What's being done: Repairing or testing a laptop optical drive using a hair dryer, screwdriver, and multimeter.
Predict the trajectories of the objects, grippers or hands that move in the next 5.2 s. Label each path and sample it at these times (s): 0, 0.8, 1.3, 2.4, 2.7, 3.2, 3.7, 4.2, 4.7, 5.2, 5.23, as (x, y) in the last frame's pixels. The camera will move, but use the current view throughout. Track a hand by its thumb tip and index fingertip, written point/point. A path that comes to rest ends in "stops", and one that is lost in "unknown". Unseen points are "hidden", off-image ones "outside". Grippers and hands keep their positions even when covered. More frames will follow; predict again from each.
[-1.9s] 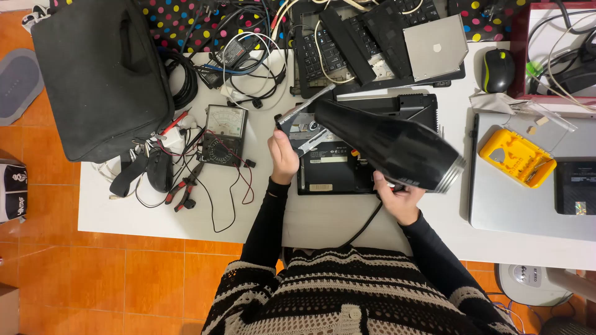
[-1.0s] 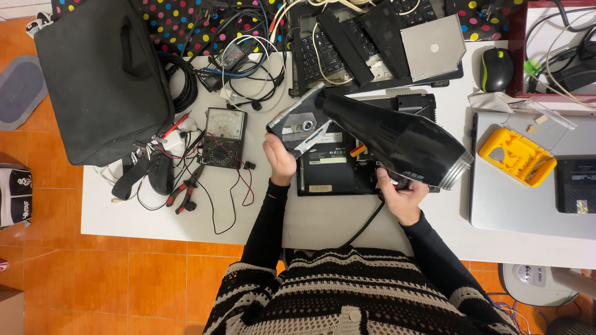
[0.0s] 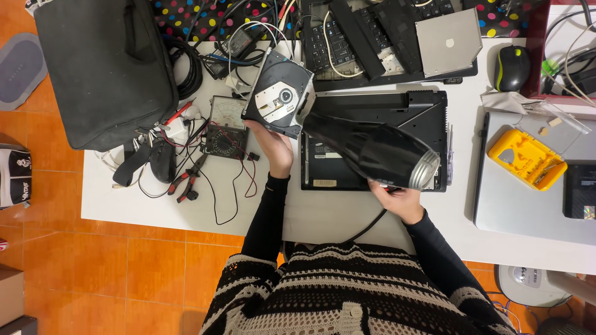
black hair dryer: (374, 151) (394, 143) (398, 139) (415, 144) (417, 144) (412, 144) (420, 144) (416, 144) (411, 137) (403, 135) (405, 135)
open laptop optical drive: (278, 95) (284, 107) (291, 107) (310, 116) (310, 114) (307, 112) (295, 99) (299, 105) (301, 97) (308, 101) (308, 101)
left hand: (246, 124)/(259, 99) (246, 125)/(262, 102) (253, 124)/(274, 106) (273, 126)/(296, 114) (273, 124)/(296, 115) (271, 125)/(295, 111) (257, 119)/(274, 96) (259, 121)/(276, 100) (266, 115)/(289, 92) (278, 119)/(293, 101) (277, 119)/(293, 102)
right hand: (370, 181)/(375, 166) (380, 173)/(389, 163) (382, 170)/(384, 171) (391, 169)/(400, 164) (392, 169)/(402, 162) (390, 170)/(403, 162) (394, 168)/(398, 164) (393, 168)/(397, 166) (389, 166)/(393, 167) stops

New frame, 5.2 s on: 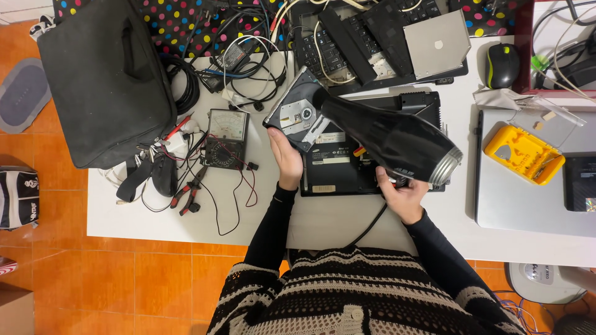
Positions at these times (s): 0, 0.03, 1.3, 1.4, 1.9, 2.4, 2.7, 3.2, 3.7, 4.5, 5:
black hair dryer: (394, 140) (396, 139) (382, 160) (380, 160) (398, 142) (394, 144) (395, 144) (391, 145) (379, 157) (373, 157) (370, 153)
open laptop optical drive: (299, 112) (299, 112) (310, 115) (310, 115) (307, 127) (305, 125) (305, 126) (302, 125) (297, 116) (282, 100) (277, 100)
left hand: (270, 130)/(284, 112) (270, 131)/(285, 113) (283, 132)/(297, 110) (283, 134)/(298, 111) (276, 135)/(291, 118) (274, 136)/(293, 121) (274, 135)/(291, 116) (272, 135)/(288, 117) (268, 133)/(279, 112) (271, 124)/(276, 104) (276, 124)/(251, 98)
right hand: (380, 170)/(385, 167) (381, 170)/(386, 167) (370, 185)/(372, 172) (369, 185)/(371, 175) (381, 171)/(384, 171) (378, 173)/(382, 172) (379, 172)/(383, 170) (377, 173)/(386, 165) (372, 186)/(374, 171) (367, 183)/(370, 169) (367, 184)/(374, 165)

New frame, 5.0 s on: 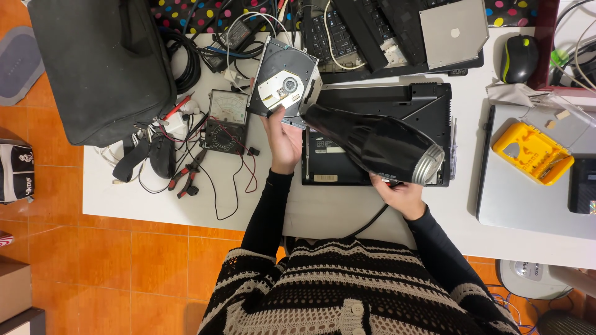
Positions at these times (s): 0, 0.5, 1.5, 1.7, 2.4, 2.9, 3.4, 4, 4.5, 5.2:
black hair dryer: (378, 145) (377, 143) (387, 135) (403, 127) (412, 133) (390, 154) (366, 157) (383, 141) (387, 140) (392, 139)
open laptop optical drive: (284, 84) (287, 84) (286, 86) (298, 93) (318, 111) (319, 102) (290, 93) (282, 95) (287, 97) (289, 99)
left hand: (282, 109)/(257, 80) (289, 111)/(263, 82) (254, 113)/(276, 85) (261, 112)/(280, 89) (282, 115)/(305, 103) (288, 118)/(310, 96) (253, 118)/(272, 96) (250, 126)/(263, 101) (253, 127)/(269, 100) (254, 126)/(271, 99)
right hand: (372, 177)/(381, 157) (372, 177)/(381, 157) (377, 168)/(383, 158) (386, 161)/(393, 155) (390, 161)/(400, 153) (389, 168)/(390, 155) (366, 186)/(368, 170) (374, 171)/(382, 159) (377, 170)/(388, 157) (379, 170)/(386, 162)

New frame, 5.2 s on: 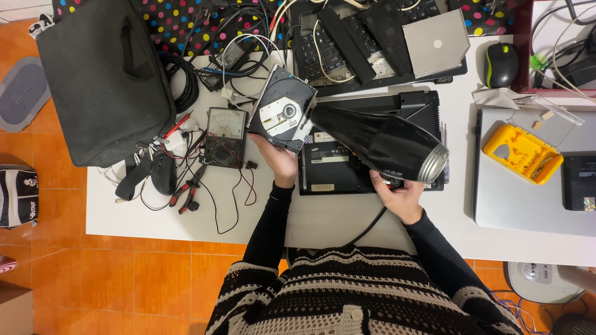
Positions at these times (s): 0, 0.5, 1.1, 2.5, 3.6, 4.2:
black hair dryer: (384, 142) (386, 142) (393, 136) (396, 140) (371, 161) (361, 159)
open laptop optical drive: (282, 110) (283, 110) (290, 112) (302, 122) (304, 115) (287, 112)
left hand: (250, 137)/(266, 110) (250, 138)/(266, 110) (254, 135)/(271, 111) (267, 134)/(285, 110) (277, 134)/(289, 110) (258, 136)/(271, 113)
right hand: (373, 174)/(380, 165) (375, 172)/(383, 164) (379, 167)/(387, 160) (380, 170)/(386, 164) (364, 185)/(365, 172) (363, 189)/(365, 176)

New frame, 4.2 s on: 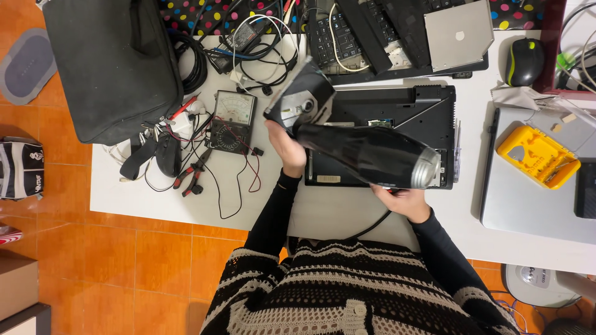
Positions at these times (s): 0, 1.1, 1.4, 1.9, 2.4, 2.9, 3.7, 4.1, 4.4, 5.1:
black hair dryer: (372, 154) (412, 131) (413, 135) (391, 150) (369, 156) (374, 151) (389, 148) (392, 146) (400, 139) (383, 152)
open laptop optical drive: (300, 100) (305, 106) (313, 111) (313, 108) (291, 100) (285, 99) (292, 99) (296, 101) (310, 109) (315, 106)
left hand: (268, 124)/(283, 101) (269, 121)/(287, 100) (280, 122)/(298, 98) (283, 119)/(298, 95) (263, 122)/(271, 101) (254, 124)/(268, 102) (261, 120)/(276, 102) (263, 119)/(281, 101) (278, 114)/(295, 106) (288, 112)/(304, 106)
right hand: (373, 185)/(376, 171) (392, 162)/(400, 157) (394, 166)/(400, 161) (381, 177)/(390, 163) (372, 185)/(374, 172) (373, 181)/(378, 165) (380, 179)/(389, 163) (382, 175)/(392, 161) (386, 169)/(394, 160) (377, 182)/(380, 169)

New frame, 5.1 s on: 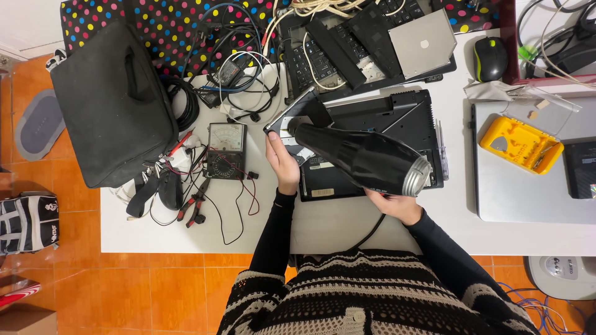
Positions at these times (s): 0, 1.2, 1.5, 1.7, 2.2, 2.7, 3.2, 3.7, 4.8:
black hair dryer: (366, 158) (363, 160) (360, 163) (361, 162) (349, 168) (354, 156) (377, 139) (387, 138) (361, 157)
open laptop optical drive: (296, 125) (291, 125) (292, 126) (290, 125) (276, 116) (269, 114) (289, 123) (298, 127) (281, 114)
left hand: (271, 134)/(286, 126) (264, 136)/(280, 128) (263, 137)/(278, 123) (263, 137)/(279, 128) (256, 139)/(258, 133) (253, 137)/(255, 124) (263, 136)/(273, 122) (273, 136)/(281, 122) (260, 135)/(260, 117)
right hand: (366, 188)/(366, 174) (365, 189)/(362, 178) (365, 191)/(363, 177) (365, 190)/(363, 177) (360, 196)/(361, 173) (362, 185)/(367, 166) (373, 173)/(377, 167) (377, 170)/(382, 167) (364, 185)/(367, 169)

